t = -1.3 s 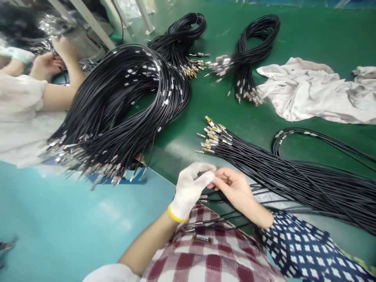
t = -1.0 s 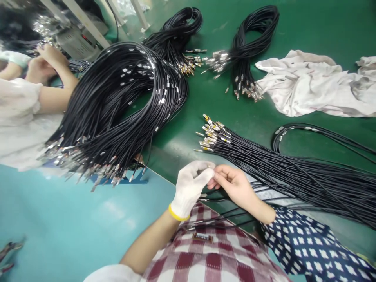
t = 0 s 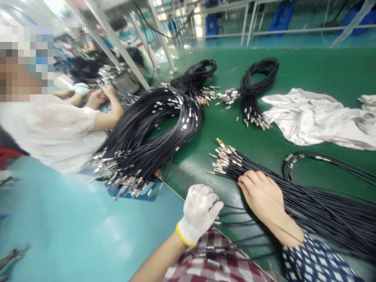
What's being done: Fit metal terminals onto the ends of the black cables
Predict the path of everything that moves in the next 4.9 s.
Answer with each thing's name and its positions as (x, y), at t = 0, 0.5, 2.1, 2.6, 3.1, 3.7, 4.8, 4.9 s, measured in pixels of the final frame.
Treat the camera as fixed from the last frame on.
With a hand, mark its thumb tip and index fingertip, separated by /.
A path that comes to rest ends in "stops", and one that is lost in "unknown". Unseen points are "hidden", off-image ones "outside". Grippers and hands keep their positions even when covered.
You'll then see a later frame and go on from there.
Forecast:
black cable with metal terminal: hidden hidden hidden (220, 193) (206, 192) stops
left hand: (220, 198)/(217, 203) (221, 198)/(215, 203) (217, 194)/(214, 200) (200, 180)/(206, 187) (200, 183)/(197, 195) (200, 183)/(198, 195) (205, 188)/(197, 201) (206, 188)/(197, 200)

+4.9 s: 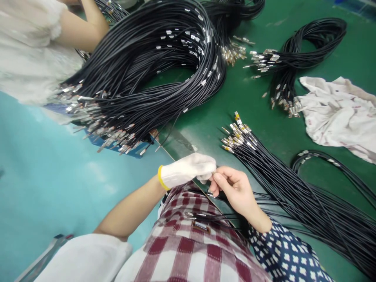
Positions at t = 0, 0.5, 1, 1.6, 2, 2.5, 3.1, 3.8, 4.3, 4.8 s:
black cable with metal terminal: (214, 172) (215, 174) (216, 173) (211, 166) (210, 166) (211, 167) (210, 167) (210, 170) (211, 167) (245, 160)
left hand: (218, 167)/(204, 176) (219, 169)/(205, 178) (222, 171)/(207, 178) (240, 136)/(235, 149) (238, 135)/(234, 150) (242, 138)/(234, 151) (243, 140)/(237, 153) (246, 148)/(236, 161) (242, 140)/(235, 153) (211, 130)/(213, 139)
right hand: (212, 173)/(212, 185) (212, 174)/(212, 185) (213, 173)/(214, 186) (209, 166)/(209, 176) (208, 166)/(209, 176) (209, 166)/(210, 177) (208, 169)/(206, 175) (208, 167)/(208, 176) (208, 168)/(205, 176) (244, 162)/(243, 162)

